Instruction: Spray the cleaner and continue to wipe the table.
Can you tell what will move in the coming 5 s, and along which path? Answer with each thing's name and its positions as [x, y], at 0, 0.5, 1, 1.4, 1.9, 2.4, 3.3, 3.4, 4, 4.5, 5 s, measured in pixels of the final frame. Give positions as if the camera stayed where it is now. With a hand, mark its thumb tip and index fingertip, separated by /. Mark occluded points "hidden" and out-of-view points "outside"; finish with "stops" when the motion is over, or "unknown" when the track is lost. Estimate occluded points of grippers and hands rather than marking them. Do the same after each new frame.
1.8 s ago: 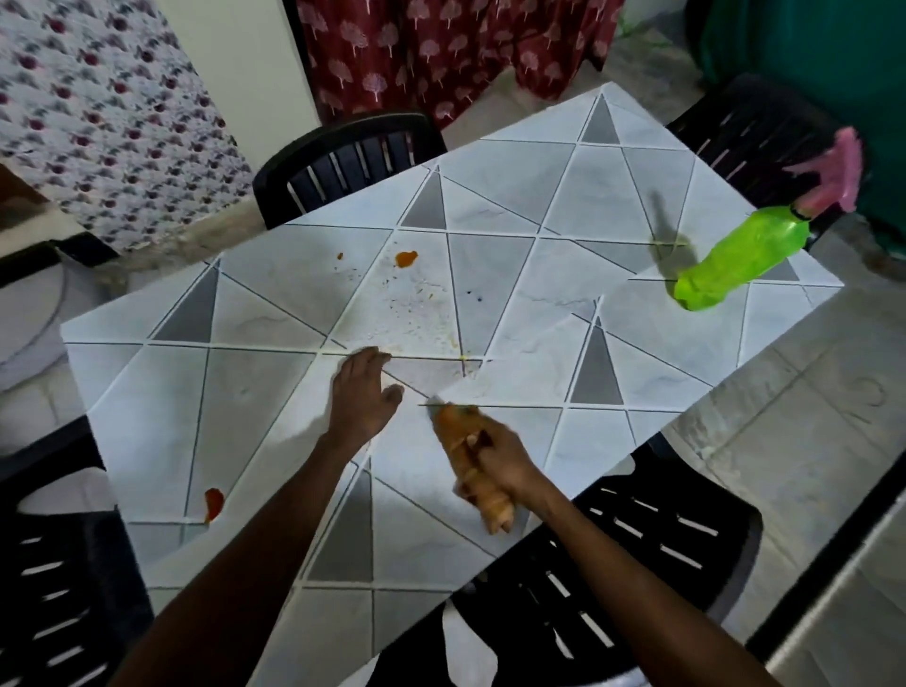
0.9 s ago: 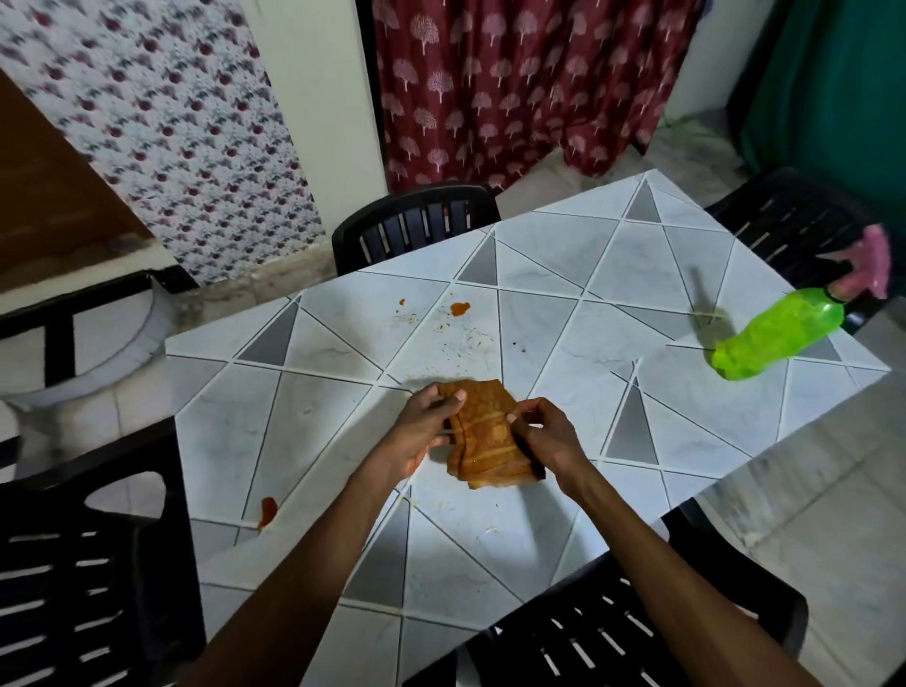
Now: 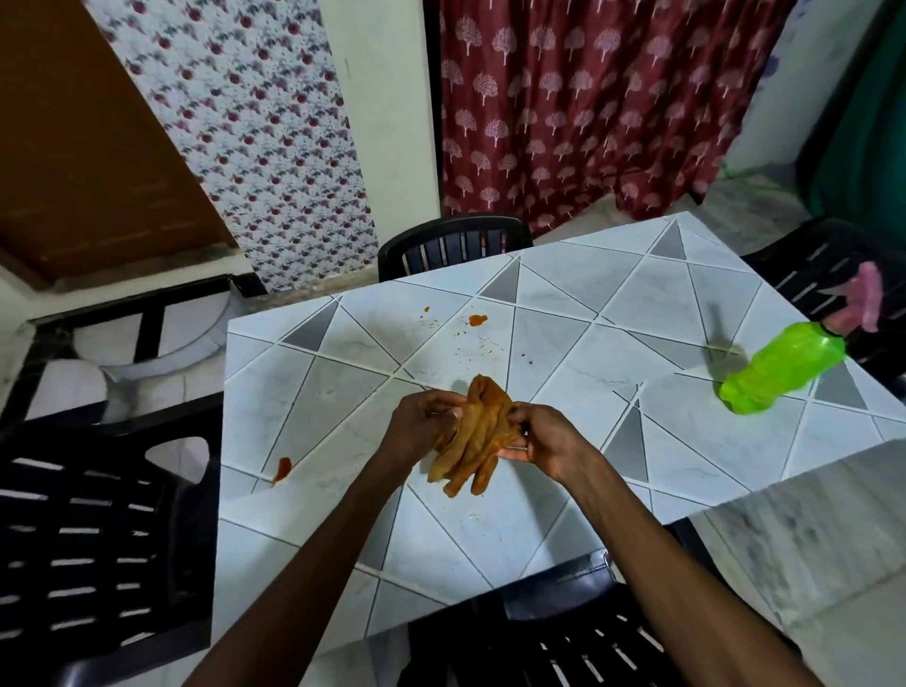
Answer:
orange cleaning cloth: [477, 433] [446, 397] [395, 382] [400, 405] [399, 419] [405, 405] [435, 386] [439, 375] [484, 253] [468, 270] [487, 294]
left hand: [460, 412]/[464, 404] [403, 326]/[428, 317] [384, 295]/[385, 278] [336, 368]/[387, 393] [361, 372]/[396, 393] [383, 410]/[376, 381] [423, 340]/[419, 328] [426, 337]/[424, 321] [403, 326]/[386, 304] stops
right hand: [513, 424]/[499, 417] [486, 413]/[475, 411] [401, 377]/[401, 365] [402, 376]/[396, 373] [405, 393]/[423, 377] [431, 409]/[437, 389] [444, 373]/[441, 370] [448, 359]/[447, 355] [474, 277]/[482, 260] [441, 268]/[454, 251] [465, 291]/[476, 273]

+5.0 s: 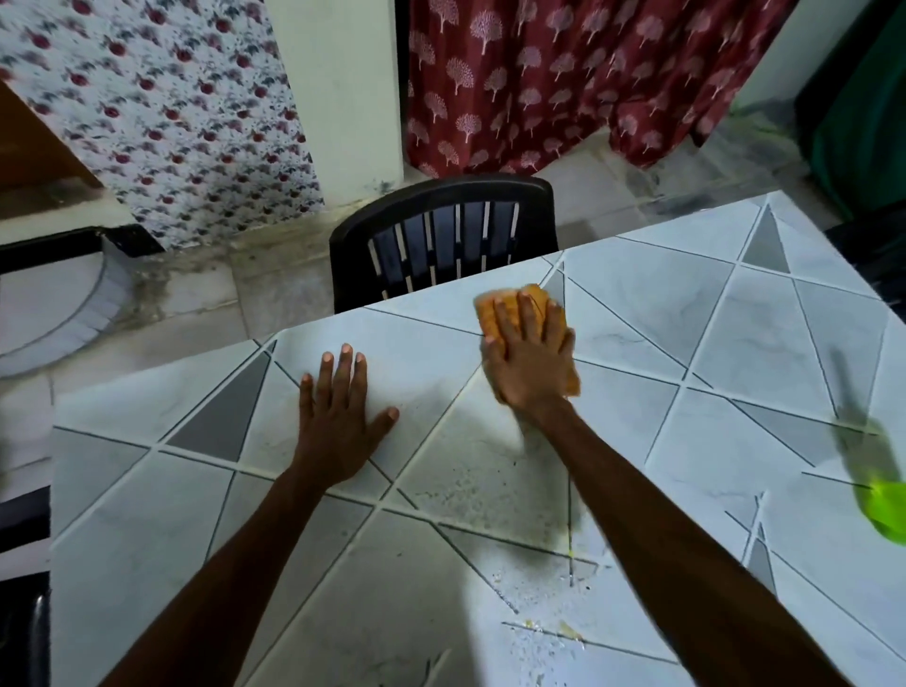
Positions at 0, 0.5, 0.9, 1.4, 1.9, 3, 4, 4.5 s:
orange cleaning cloth: [525, 341] [531, 364] [574, 432] [610, 495] [586, 589] [532, 342] [549, 549] [653, 649]
left hand: [393, 409]/[358, 362] [394, 408]/[359, 355] [394, 410]/[361, 358] [396, 413]/[361, 359] [390, 407]/[365, 356] [388, 403]/[365, 355] [427, 539]/[413, 491] [419, 552]/[411, 499]
right hand: [491, 336]/[504, 300] [494, 353]/[516, 318] [543, 426]/[557, 386] [577, 498]/[590, 451] [548, 604]/[561, 543] [501, 337]/[521, 306] [506, 559]/[528, 498] [609, 653]/[635, 593]

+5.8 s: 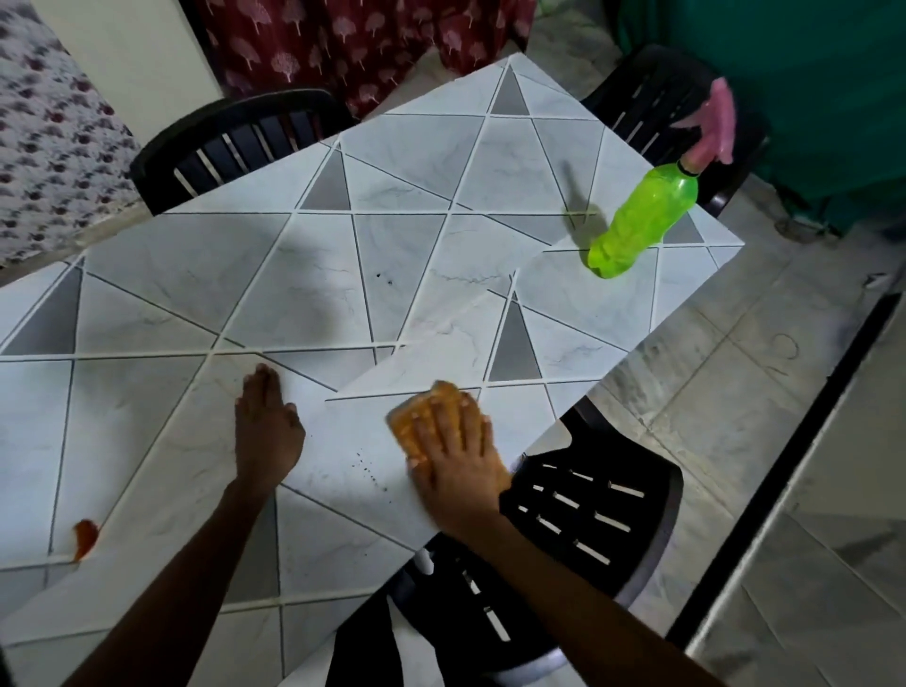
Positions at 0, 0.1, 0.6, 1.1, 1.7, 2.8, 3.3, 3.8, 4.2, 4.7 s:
orange cleaning cloth: [446, 441] [422, 424] [455, 433] [450, 401] [335, 435] [217, 368] [235, 308] [226, 268] [259, 291] [198, 312]
left hand: [287, 418]/[269, 381] [286, 416]/[269, 382] [292, 436]/[274, 402] [298, 481]/[281, 445] [222, 470]/[216, 441] [90, 443]/[78, 424] [89, 416]/[59, 391] [74, 403]/[57, 389] [44, 387]/[15, 367] [28, 391]/[15, 368]
right hand: [416, 459]/[420, 414] [398, 444]/[393, 405] [427, 447]/[433, 403] [420, 410]/[431, 369] [302, 451]/[311, 404] [187, 383]/[197, 338] [200, 320]/[218, 277] [186, 276]/[208, 239] [232, 305]/[244, 266] [178, 330]/[181, 295]

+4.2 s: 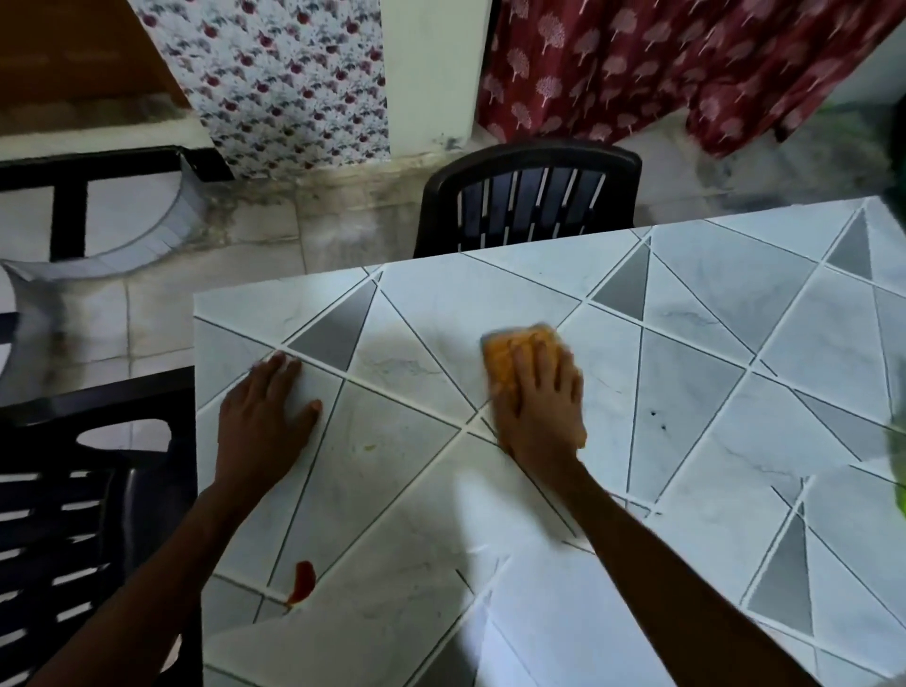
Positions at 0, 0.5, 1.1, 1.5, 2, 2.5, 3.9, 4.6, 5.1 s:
orange cleaning cloth: [531, 384] [467, 382] [486, 360] [396, 349] [406, 298] [335, 333] [248, 447] [350, 386] [469, 466]
left hand: [314, 403]/[291, 364] [300, 401]/[291, 365] [285, 403]/[274, 366] [287, 393]/[273, 366] [288, 389]/[274, 364] [250, 425]/[227, 394] [172, 512]/[195, 490] [228, 467]/[216, 438] [297, 463]/[283, 423]
right hand: [501, 388]/[522, 347] [442, 394]/[454, 353] [460, 366]/[478, 329] [369, 366]/[375, 320] [377, 299]/[395, 261] [306, 345]/[314, 300] [216, 464]/[221, 411] [319, 393]/[337, 348] [444, 487]/[450, 436]

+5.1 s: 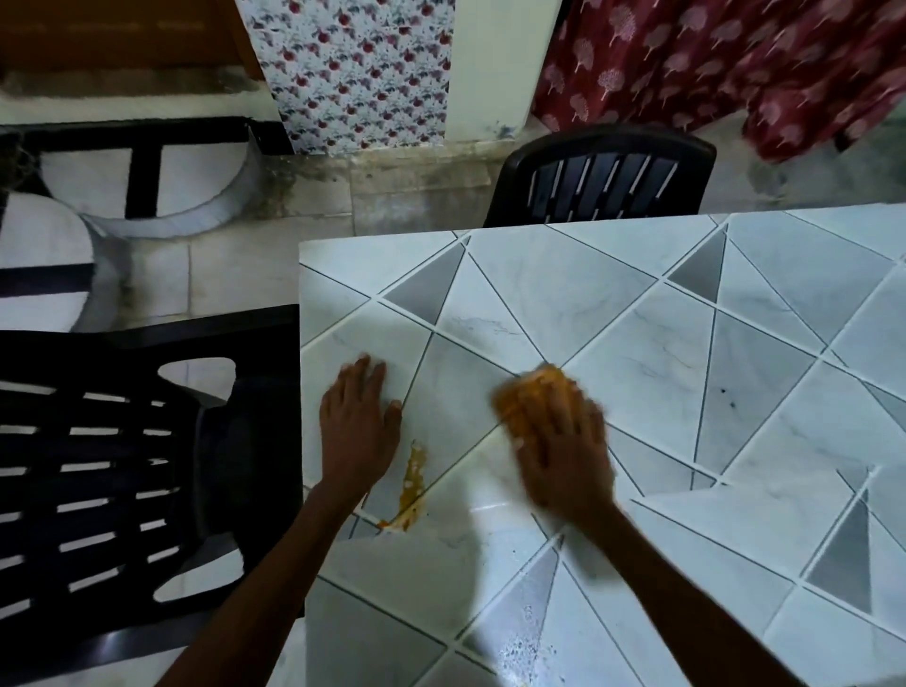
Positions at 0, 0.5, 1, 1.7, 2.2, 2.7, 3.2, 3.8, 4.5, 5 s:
orange cleaning cloth: [548, 422] [477, 448] [459, 441] [636, 533] [739, 529] [609, 538] [491, 554] [431, 551] [373, 626] outside
left hand: [393, 402]/[379, 366] [366, 404]/[359, 372] [367, 448]/[361, 413] [476, 450]/[470, 413] [473, 453]/[471, 413] [466, 457]/[468, 417] [385, 481]/[379, 444] [321, 523]/[318, 483] [279, 591]/[299, 558] [274, 601]/[290, 579]
right hand: [523, 440]/[529, 394] [453, 476]/[444, 424] [433, 466]/[425, 417] [610, 552]/[615, 499] [712, 519]/[738, 490] [584, 557]/[588, 502] [464, 576]/[462, 520] [410, 581]/[395, 530] [349, 651]/[338, 589] outside

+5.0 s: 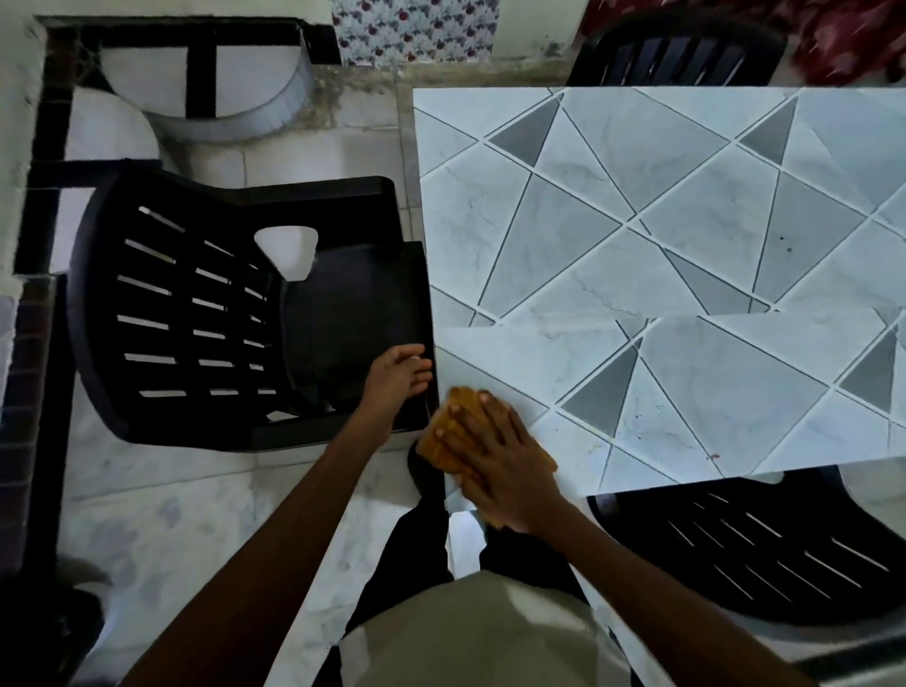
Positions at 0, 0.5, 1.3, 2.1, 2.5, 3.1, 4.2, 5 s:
orange cleaning cloth: [480, 446] [577, 332] [613, 411] [707, 401] [765, 447] [640, 449] [510, 436] [481, 489]
left hand: [416, 362]/[424, 352] [448, 371]/[444, 351] [564, 384]/[558, 356] [604, 396]/[570, 351] [616, 397]/[571, 352] [572, 411]/[553, 373] [424, 436]/[434, 412] [437, 424]/[450, 408]
right hand: [459, 469]/[445, 424] [555, 335]/[573, 299] [587, 418]/[593, 380] [694, 404]/[696, 366] [751, 446]/[756, 409] [624, 466]/[613, 426] [488, 444]/[489, 405] [469, 521]/[452, 481]

